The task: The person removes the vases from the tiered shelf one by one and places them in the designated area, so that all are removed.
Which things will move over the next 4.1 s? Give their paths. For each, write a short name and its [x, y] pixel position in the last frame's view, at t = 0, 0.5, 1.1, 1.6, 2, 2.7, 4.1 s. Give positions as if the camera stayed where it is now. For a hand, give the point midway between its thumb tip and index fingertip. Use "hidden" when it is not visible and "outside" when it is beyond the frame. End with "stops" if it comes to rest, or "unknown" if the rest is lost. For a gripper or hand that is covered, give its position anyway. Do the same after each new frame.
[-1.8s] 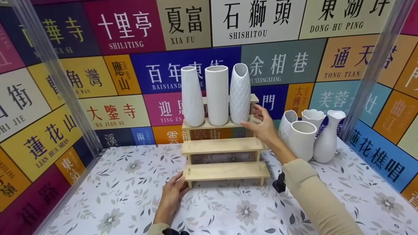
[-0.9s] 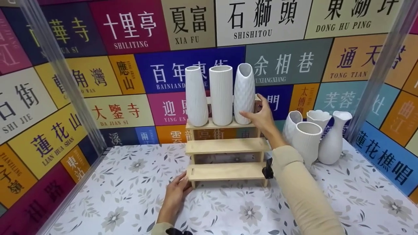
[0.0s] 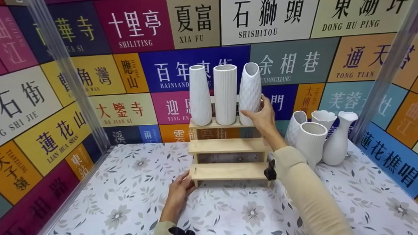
white diamond-textured vase with slanted mouth: [250, 95] [262, 102] [281, 124] [306, 135] [335, 129] [352, 138] [333, 154]
right hand: [256, 99] [266, 109] [285, 132] [310, 142] [336, 139] [356, 146] [337, 158]

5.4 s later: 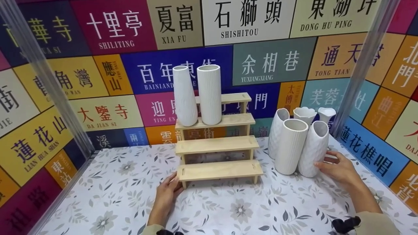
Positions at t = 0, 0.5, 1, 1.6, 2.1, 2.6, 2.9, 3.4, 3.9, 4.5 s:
right hand: [323, 154] [322, 155] [320, 158] [318, 155] [322, 151] [335, 135] [327, 130] [293, 131] [258, 121] [238, 100]

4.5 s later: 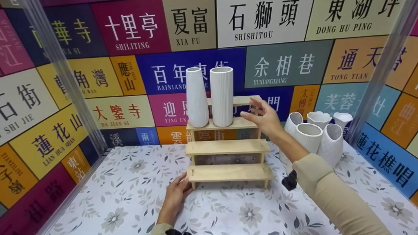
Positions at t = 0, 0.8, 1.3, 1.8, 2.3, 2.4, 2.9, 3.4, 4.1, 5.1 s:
white ribbed cylindrical vase: [222, 97] [222, 96] [222, 97] [222, 97] [228, 99] [229, 99] [239, 110] [249, 138] [291, 139] [368, 131]
right hand: [250, 102] [231, 94] [230, 96] [228, 96] [234, 99] [235, 99] [245, 110] [256, 139] [297, 140] [371, 132]

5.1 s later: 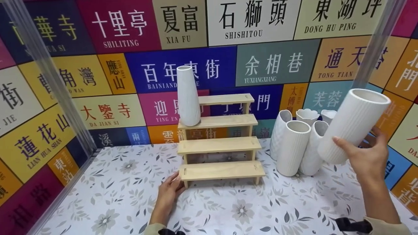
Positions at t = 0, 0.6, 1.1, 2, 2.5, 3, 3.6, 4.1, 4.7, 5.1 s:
white ribbed cylindrical vase: [353, 127] [361, 136] [355, 146] [345, 151] [346, 152] [342, 150] stops
right hand: [356, 128] [365, 136] [360, 145] [352, 151] [356, 150] [351, 151] [350, 150] [364, 135] [314, 129] [284, 127]

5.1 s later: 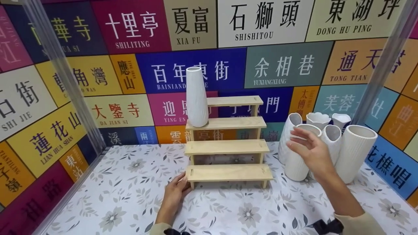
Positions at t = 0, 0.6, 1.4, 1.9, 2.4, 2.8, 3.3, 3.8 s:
right hand: [294, 131] [250, 123] [221, 106] [210, 101] [206, 100] [203, 99] [206, 99] [209, 102]

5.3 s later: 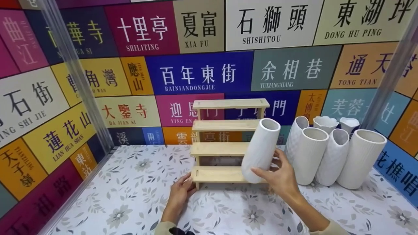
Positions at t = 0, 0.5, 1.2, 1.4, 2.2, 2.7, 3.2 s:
white tapered vase with narrow mouth: [261, 151] [280, 157] [307, 164] [313, 168] [321, 173] stops
right hand: [264, 155] [285, 160] [310, 165] [317, 168] [326, 173] stops

